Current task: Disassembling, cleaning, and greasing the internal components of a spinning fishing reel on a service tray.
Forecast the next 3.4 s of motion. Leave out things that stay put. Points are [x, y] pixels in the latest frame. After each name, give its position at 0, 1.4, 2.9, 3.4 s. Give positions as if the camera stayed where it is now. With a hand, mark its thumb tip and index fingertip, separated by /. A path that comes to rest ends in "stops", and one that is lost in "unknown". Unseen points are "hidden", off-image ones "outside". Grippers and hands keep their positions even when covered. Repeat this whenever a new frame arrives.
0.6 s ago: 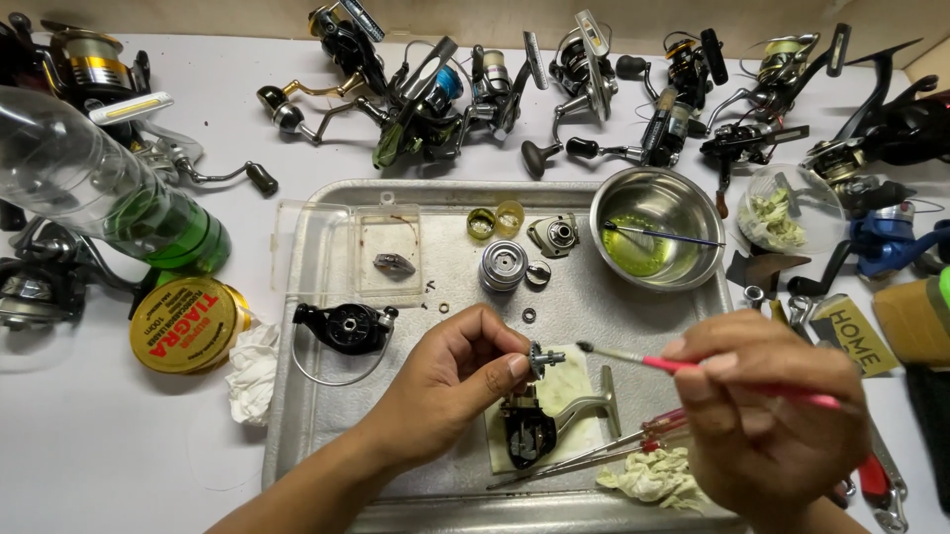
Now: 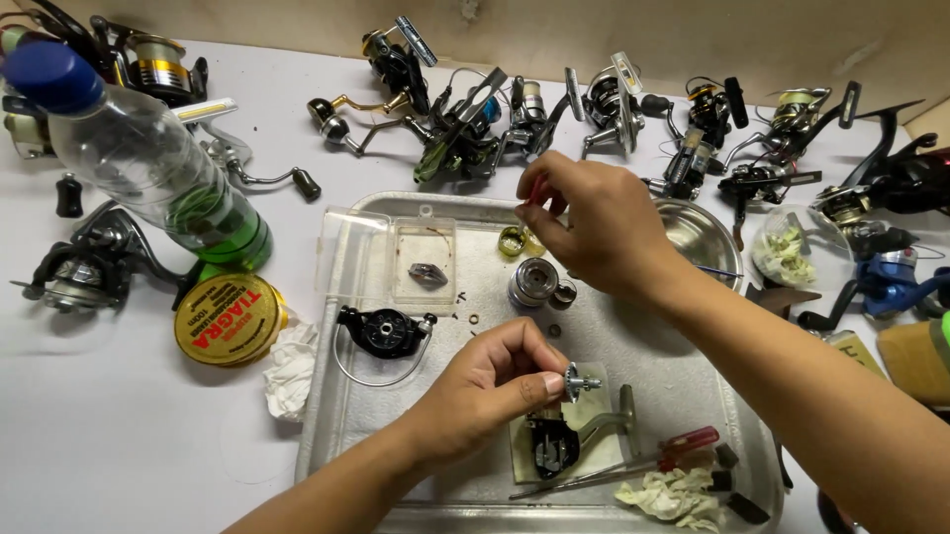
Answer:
pink-handled brush: [536, 194] [738, 407] [720, 421] [733, 434]
metal drive gear with shaft: [573, 383] [567, 385] [577, 417] [579, 418]
left hand: [558, 381]/[553, 374] [559, 384]/[553, 373] [568, 409]/[562, 401] [569, 411]/[563, 402]
right hand: [521, 212]/[525, 197] [747, 419]/[781, 399] [707, 425]/[745, 424] [720, 433]/[758, 436]

